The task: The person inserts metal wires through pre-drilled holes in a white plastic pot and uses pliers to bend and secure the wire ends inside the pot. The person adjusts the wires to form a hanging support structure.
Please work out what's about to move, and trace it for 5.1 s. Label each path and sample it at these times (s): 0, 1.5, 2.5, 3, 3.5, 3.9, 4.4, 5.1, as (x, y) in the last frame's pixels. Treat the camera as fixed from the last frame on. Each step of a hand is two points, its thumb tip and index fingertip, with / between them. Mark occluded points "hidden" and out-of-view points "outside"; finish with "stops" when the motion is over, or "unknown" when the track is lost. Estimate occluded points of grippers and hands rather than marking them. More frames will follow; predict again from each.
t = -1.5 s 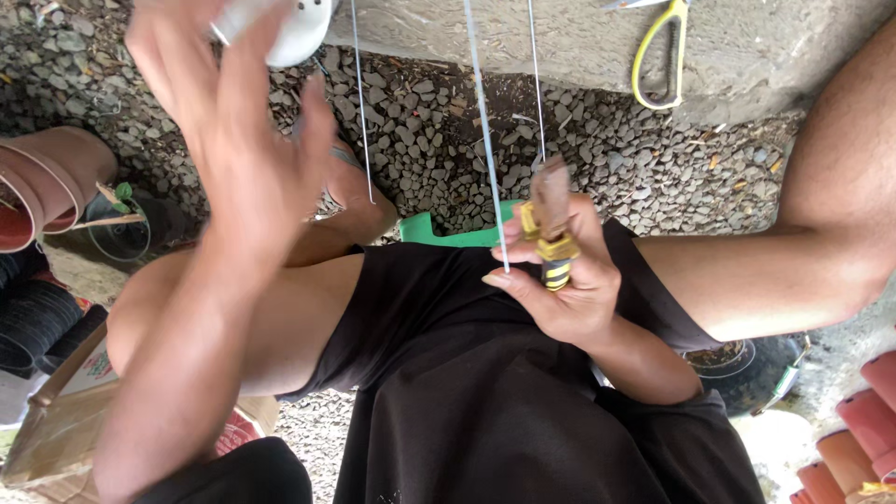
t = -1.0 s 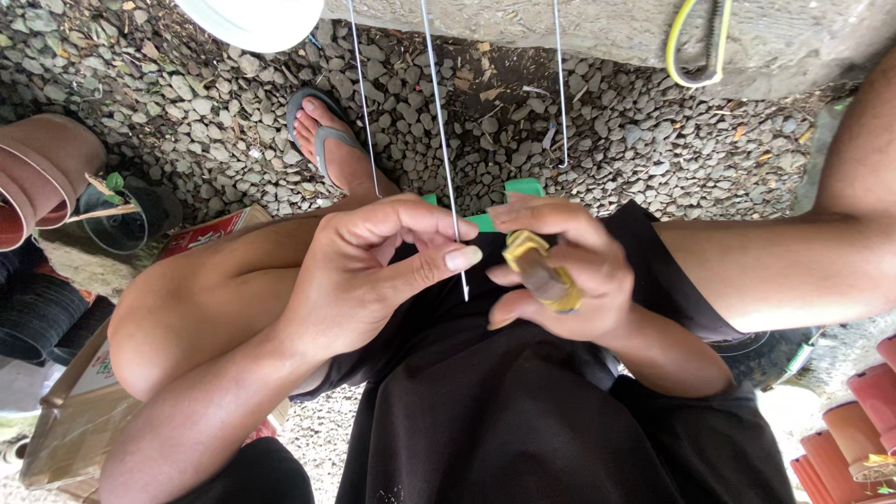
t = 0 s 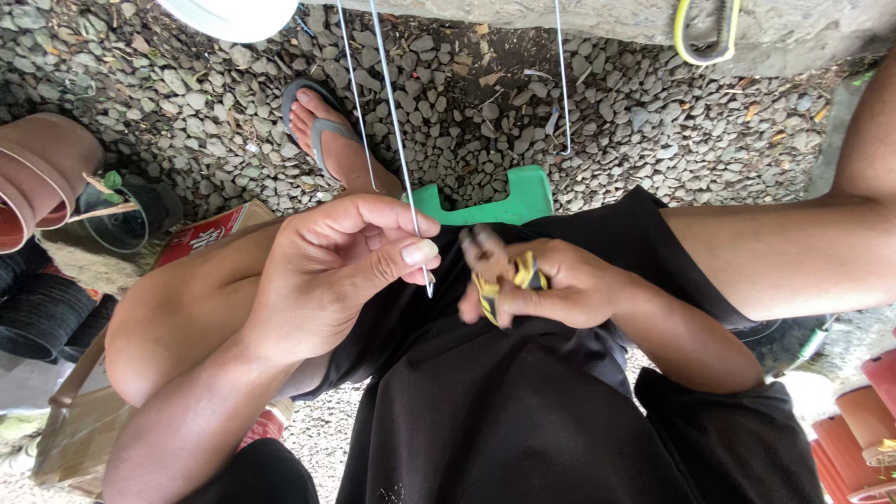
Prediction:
white plastic pot: (231, 15) (231, 15) (231, 15) (231, 15) (231, 15) (231, 15) (323, 137) (448, 302)
yellow and black pliers: (497, 273) (504, 294) (516, 306) outside outside outside outside hidden
three-legged wire hanger: (399, 140) (428, 138) (442, 142) (450, 115) (454, 87) (474, 93) (471, 111) (459, 147)
left hand: (412, 250)/(427, 228) (454, 280)/(456, 239) (459, 277)/(465, 240) (470, 297)/(472, 228) (478, 273)/(464, 196) (427, 256)/(361, 152) unknown
right hand: (497, 302)/(483, 311) (493, 324)/(521, 307) (520, 338)/(517, 338) (628, 3)/outside (522, 52)/(523, 33) (475, 211)/(469, 182) (471, 213)/(470, 185) (456, 255)/(460, 219)

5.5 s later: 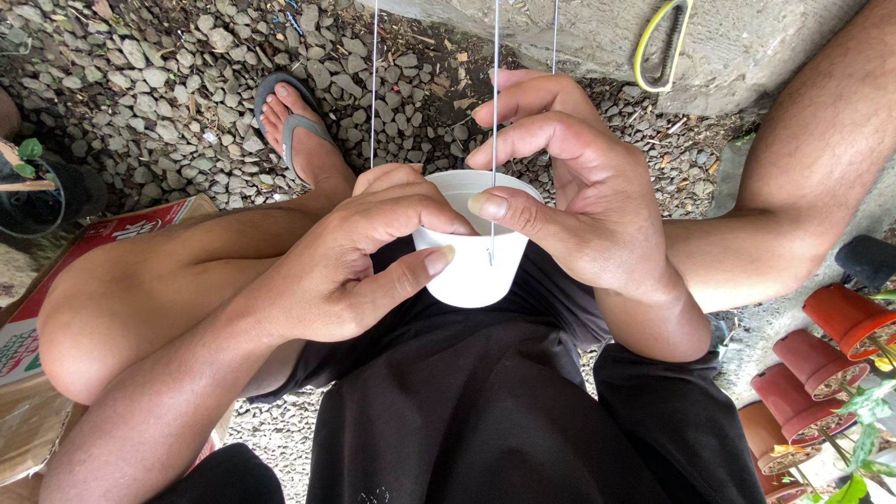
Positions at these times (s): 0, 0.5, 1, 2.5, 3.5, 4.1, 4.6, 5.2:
white plastic pot: (476, 249) (474, 253) (455, 211) (452, 218) (481, 320) (472, 337) (457, 352) (458, 351)
three-legged wire hanger: (496, 112) (498, 107) (495, 111) (488, 142) (451, 140) (524, 182) (491, 197) (488, 195)
left hand: (446, 264)/(468, 249) (455, 272)/(474, 252) (503, 293)/(465, 260) (498, 293)/(451, 284) (463, 281)/(440, 276) (399, 308)/(385, 291) (368, 316)/(381, 310) (379, 310)/(389, 307)
right hand: (479, 211)/(486, 179) (482, 213)/(490, 179) (484, 221)/(488, 183) (478, 280)/(485, 253) (545, 122)/(548, 89) (524, 262)/(509, 249) (483, 320)/(481, 297) (487, 312)/(493, 303)

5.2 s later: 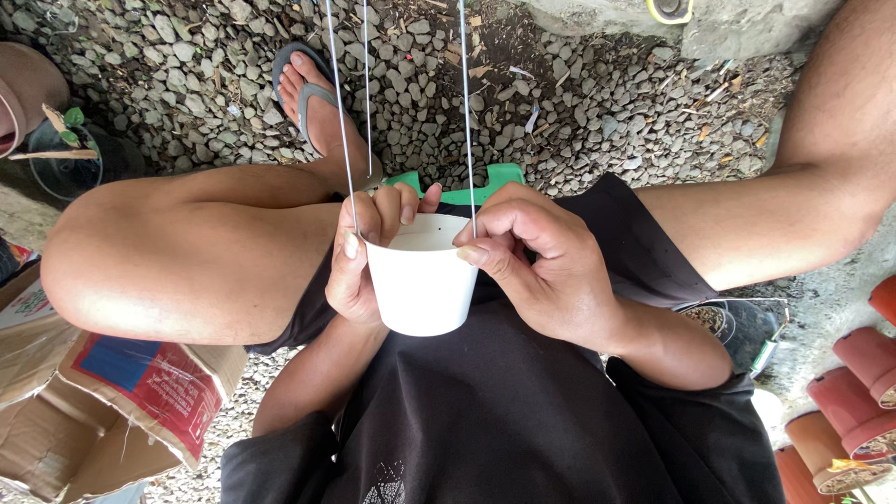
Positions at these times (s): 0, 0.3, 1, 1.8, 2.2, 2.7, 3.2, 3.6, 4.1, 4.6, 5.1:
white plastic pot: (421, 276) (421, 274) (434, 283) (463, 241) (433, 251) (421, 282) (422, 285) (427, 280) (425, 257) (450, 253) (449, 256)
three-legged wire hanger: (468, 119) (475, 117) (505, 126) (430, 92) (529, 88) (487, 132) (469, 133) (474, 129) (493, 106) (493, 112) (496, 113)
left hand: (353, 241)/(370, 246) (355, 243)/(370, 243) (379, 257)/(386, 252) (457, 236)/(437, 182) (381, 240)/(419, 188) (331, 244)/(453, 212) (335, 244)/(460, 216) (339, 242)/(458, 213) (344, 214)/(447, 189) (373, 212)/(464, 188) (371, 214)/(467, 190)
right hand: (467, 250)/(473, 241) (473, 265)/(464, 242) (483, 259)/(478, 250) (523, 198)/(521, 173) (526, 152)/(519, 134) (492, 258)/(492, 247) (466, 280)/(466, 259) (469, 274)/(473, 256) (489, 237)/(490, 228) (488, 247)/(492, 235) (493, 249)/(491, 231)

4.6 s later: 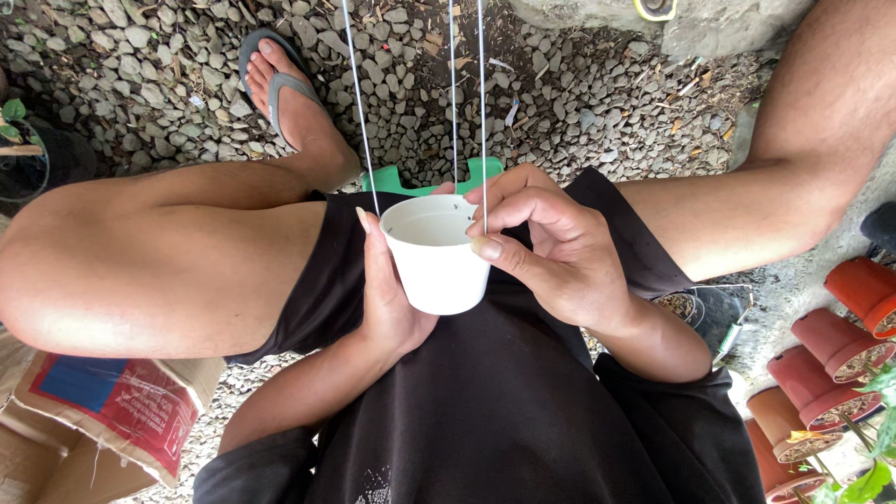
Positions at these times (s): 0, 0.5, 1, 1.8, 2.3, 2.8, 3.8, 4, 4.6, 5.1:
white plastic pot: (437, 255) (436, 257) (436, 257) (440, 261) (444, 263) (446, 254) (469, 232) stops
three-legged wire hanger: (483, 115) (486, 116) (482, 114) (477, 120) (477, 121) (476, 119) (497, 121) stops
left hand: (357, 215)/(448, 188) (356, 217)/(451, 190) (356, 217)/(448, 188) (361, 226)/(447, 193) (365, 231)/(450, 198) (364, 224)/(444, 190) (495, 259)/(479, 237) (495, 256)/(494, 227) (489, 256)/(496, 230) (480, 251)/(495, 229)
right hand: (480, 250)/(484, 238) (485, 252)/(483, 235) (484, 247)/(480, 227) (489, 252)/(467, 242) (490, 254)/(468, 239) (489, 246)/(469, 231) (500, 231)/(521, 230) (499, 241)/(515, 236) (506, 239)/(514, 235) (506, 235)/(498, 204)

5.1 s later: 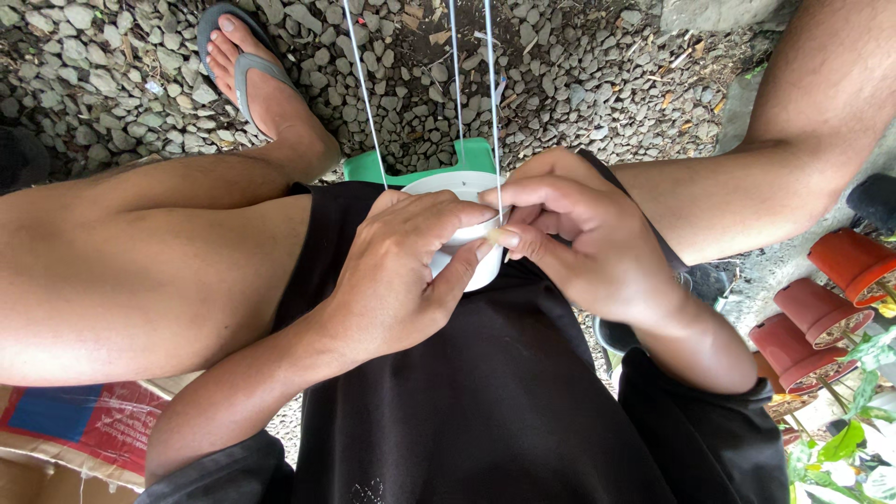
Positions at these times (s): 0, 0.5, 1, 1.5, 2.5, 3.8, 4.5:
white plastic pot: (459, 227) (452, 231) (464, 215) (468, 214) (505, 208) (500, 118) (545, 41)
three-legged wire hanger: (494, 109) (486, 107) (476, 82) (474, 68) (521, 41) outside hidden
left hand: (478, 248)/(493, 225) (464, 254)/(486, 229) (468, 247)/(478, 219) (460, 245)/(472, 211) (502, 253)/(501, 150) (520, 234)/outside (553, 220)/outside
right hand: (505, 230)/(495, 197) (491, 240)/(465, 207) (499, 235)/(509, 163) (471, 271)/(501, 163) (562, 221)/(536, 187) (621, 33)/outside outside

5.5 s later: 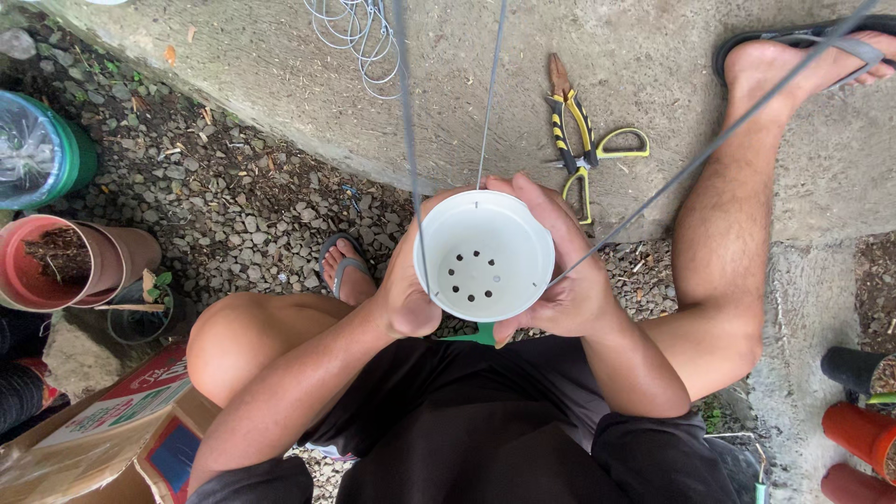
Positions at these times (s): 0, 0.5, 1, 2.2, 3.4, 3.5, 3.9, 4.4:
white plastic pot: (483, 256) (479, 262) (474, 260) (396, 246) (385, 251) (387, 252) (394, 252) (438, 254)
yellow and black pliers: (566, 108) (566, 108) (566, 108) (566, 100) (534, 168) (534, 171) (637, 134) (556, 95)
three-legged wire hanger: (491, 91) (478, 97) (473, 96) (466, 107) (453, 115) (461, 115) (481, 124) (436, 84)
left hand: (408, 325)/(472, 194) (414, 331)/(471, 202) (425, 318)/(451, 203) (339, 278)/(383, 220) (324, 298)/(374, 231) (325, 299)/(375, 231) (334, 299)/(382, 231) (383, 294)/(417, 208)
right hand: (500, 346)/(526, 179) (503, 353)/(521, 183) (493, 353)/(516, 184) (533, 113)/(576, 106) (527, 184)/(552, 177) (525, 179)/(537, 179) (619, 147)/(586, 145) (539, 121)/(534, 119)

